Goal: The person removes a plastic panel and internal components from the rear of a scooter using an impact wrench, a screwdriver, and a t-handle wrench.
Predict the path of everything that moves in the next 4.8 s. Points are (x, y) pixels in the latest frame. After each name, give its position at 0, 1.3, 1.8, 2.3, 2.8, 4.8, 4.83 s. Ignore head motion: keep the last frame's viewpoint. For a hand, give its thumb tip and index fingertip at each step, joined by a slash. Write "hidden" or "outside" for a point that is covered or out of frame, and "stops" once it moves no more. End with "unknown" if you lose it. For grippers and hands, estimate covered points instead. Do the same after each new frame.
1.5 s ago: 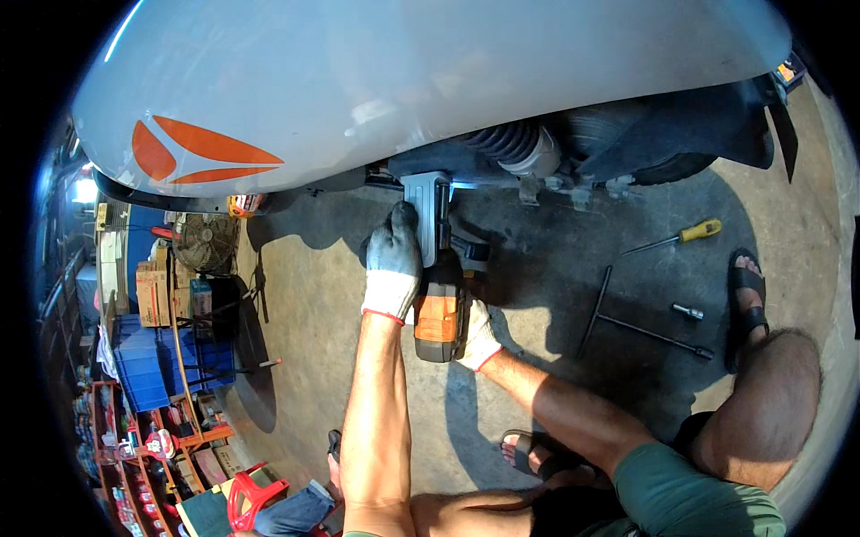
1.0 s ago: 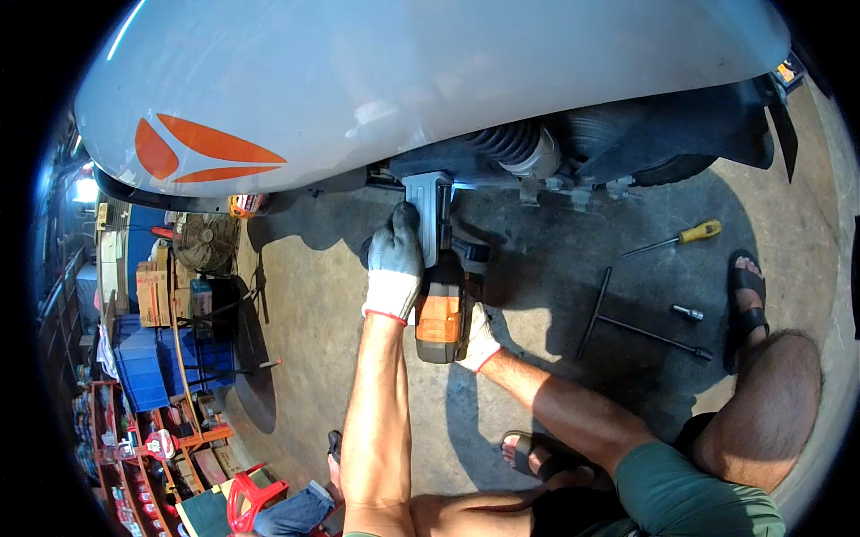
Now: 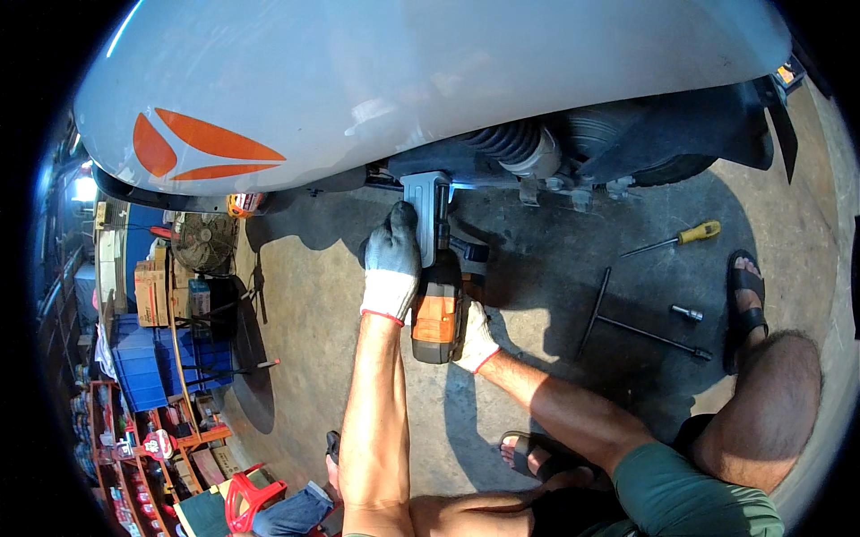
orange and black impact wrench: (438, 310) (440, 311) (438, 316) (476, 355) (502, 411) (537, 410) (537, 410)
silver footrest bracket: (425, 212) (426, 211) (383, 237) (406, 300) (444, 371) (464, 358) (462, 358)
long silver bolt: hidden hidden hidden hidden (404, 351) (419, 362) (417, 364)
left hand: (403, 205)/(408, 224) (402, 206)/(406, 219) (368, 238)/(393, 253) (383, 299)/(410, 302) (429, 383)/(450, 369) (449, 365)/(466, 359) (447, 366)/(463, 360)
right hand: (457, 290)/(430, 287) (459, 292)/(431, 293) (449, 311)/(442, 294) (488, 348)/(473, 345) (502, 423)/(497, 400) (466, 351)/(465, 350) (466, 352)/(465, 352)

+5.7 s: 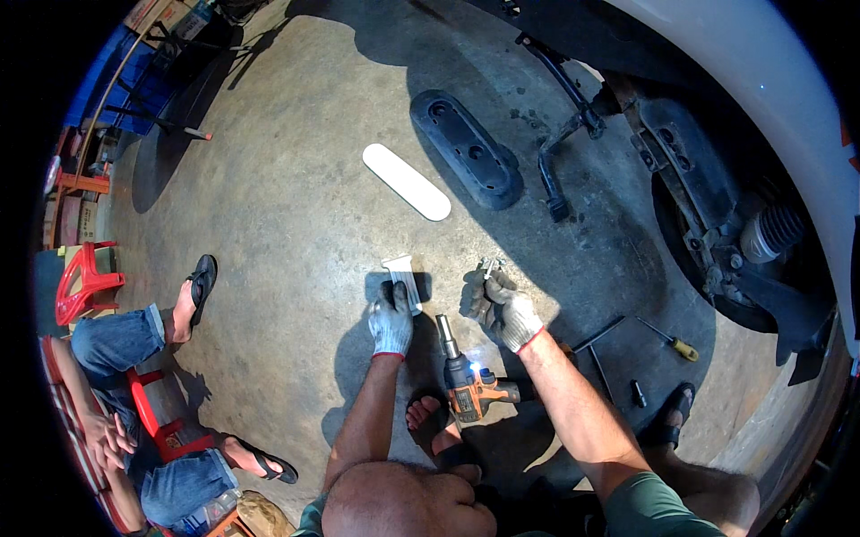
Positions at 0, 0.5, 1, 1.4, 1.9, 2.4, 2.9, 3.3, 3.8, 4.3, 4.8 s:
orange and black impact wrench: (470, 389) (470, 389) (470, 389) (470, 389) (470, 389) (470, 389) (470, 389) (470, 389) (487, 384) (494, 376) (445, 349)
silver footrest bracket: (404, 282) (406, 282) (399, 280) (363, 236) stops
long silver bolt: (488, 271) (468, 277) (415, 241) stops
left hand: (399, 285)/(392, 289) (401, 285)/(394, 288) (398, 288)/(384, 288) (361, 254)/(347, 241) (427, 241)/(427, 214) (432, 225)/(429, 196) (398, 320)/(388, 296) (442, 379)/(422, 356) (492, 392)/(463, 357) (491, 384)/(495, 368) (435, 362)/(444, 344)
right hand: (491, 276)/(474, 278) (473, 287)/(473, 283) (473, 293)/(475, 280) (504, 321)/(503, 307) (522, 330)/(523, 318) (546, 317)/(544, 302) (538, 334)/(535, 321) (543, 362)/(542, 349) (554, 403)/(553, 395) (588, 443)/(592, 429) (589, 445)/(591, 431)

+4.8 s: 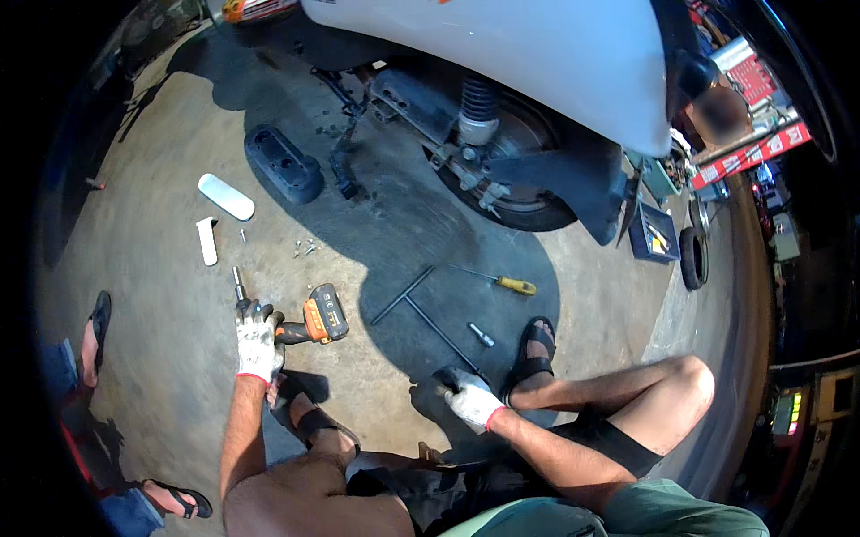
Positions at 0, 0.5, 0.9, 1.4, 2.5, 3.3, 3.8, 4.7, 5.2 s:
black T-handle wrench: (438, 332) (421, 318) (416, 317) (449, 306) (548, 344) (522, 280) (518, 273) (519, 273) (528, 268)
left hand: (275, 339)/(278, 319) (241, 352)/(233, 333) (177, 356)/(173, 326) (427, 296)/(398, 267) (549, 344)/(545, 331) (538, 277)/(539, 280) (538, 273)/(538, 276) (554, 292)/(555, 303) (566, 284)/(567, 297)
right hand: (441, 389)/(441, 378) (461, 346)/(456, 339) (451, 353)/(449, 346) (422, 337)/(416, 333) (564, 348)/(560, 346) (566, 319)/(559, 324) (565, 316)/(556, 323) (564, 314)/(561, 312) (537, 347)/(530, 336)

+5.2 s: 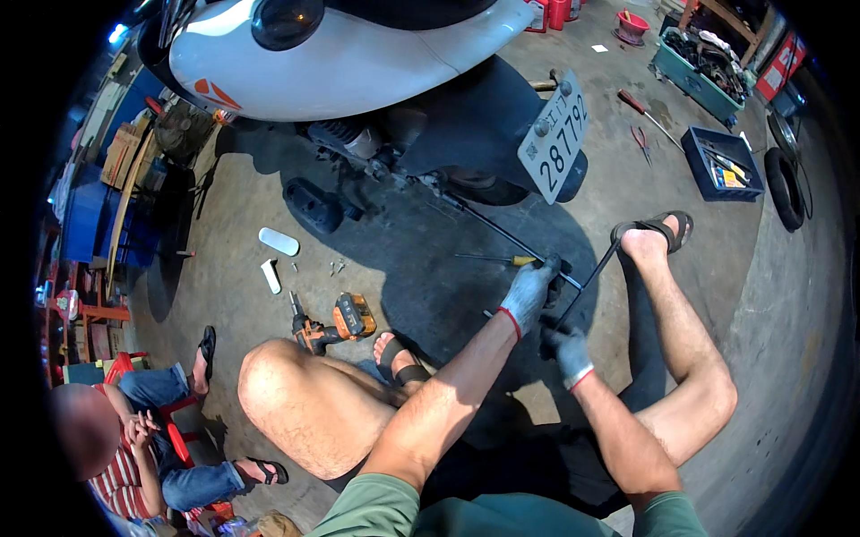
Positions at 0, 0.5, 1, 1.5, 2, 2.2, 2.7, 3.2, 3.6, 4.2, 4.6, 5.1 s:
right hand: (547, 333)/(541, 321) (569, 302)/(559, 306) (565, 332)/(563, 313) (592, 295)/(580, 296) (594, 294)/(580, 298) (589, 303)/(575, 301) (599, 288)/(583, 288) (604, 282)/(589, 281) (611, 280)/(595, 280) (585, 313)/(573, 314) (612, 275)/(599, 273) (578, 314)/(571, 316)

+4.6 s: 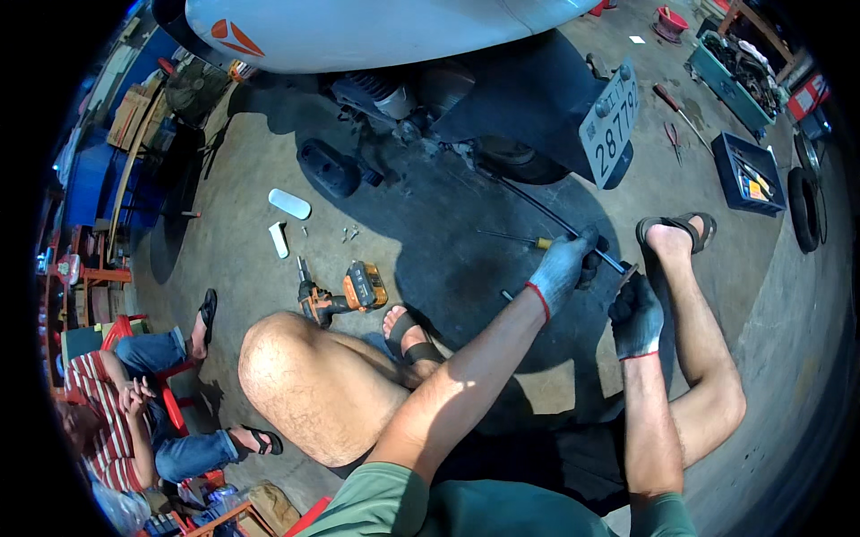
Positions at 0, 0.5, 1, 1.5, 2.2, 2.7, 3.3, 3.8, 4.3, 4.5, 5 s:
left hand: (594, 229)/(602, 247) (602, 243)/(611, 258) (596, 242)/(605, 258) (591, 244)/(600, 262) (588, 243)/(594, 259) stops
right hand: (643, 269)/(630, 265) (604, 304)/(596, 305) (642, 279)/(627, 277) (616, 299)/(599, 301) (627, 294)/(610, 291) (612, 304)/(596, 304) (631, 294)/(613, 290) (623, 302)/(606, 303) (629, 300)/(610, 301) (635, 295)/(620, 289) (625, 304)/(612, 297)

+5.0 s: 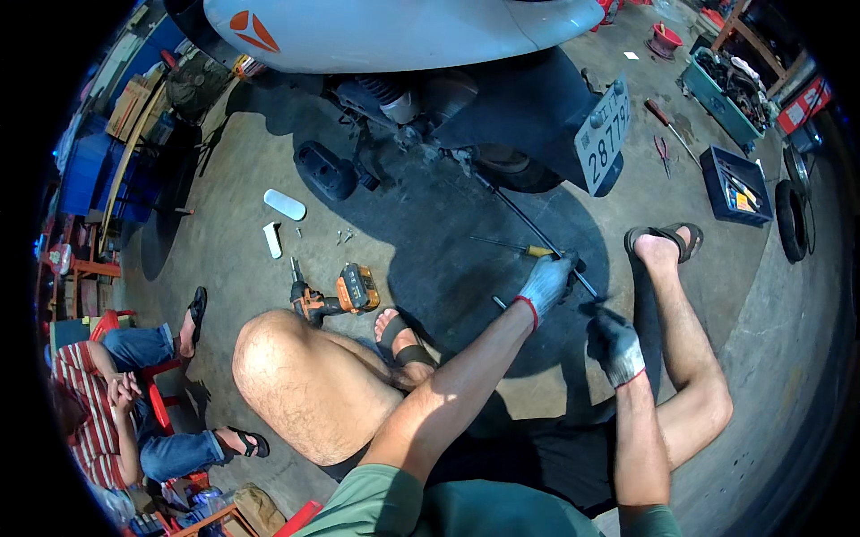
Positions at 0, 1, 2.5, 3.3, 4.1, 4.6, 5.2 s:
black T-handle wrench: (540, 236) (540, 234) (535, 235) (539, 237) (541, 237) (537, 279) (435, 263)
left hand: (575, 250)/(580, 268) (574, 252)/(582, 269) (573, 253)/(581, 271) (575, 255)/(581, 271) (572, 254)/(579, 272) (553, 278)/(562, 291) (458, 259)/(467, 267)
right hand: (613, 309)/(600, 303) (621, 309)/(602, 302) (625, 310)/(608, 302) (600, 318)/(585, 318) (608, 313)/(596, 307) (613, 302)/(605, 298) (572, 313)/(564, 311)

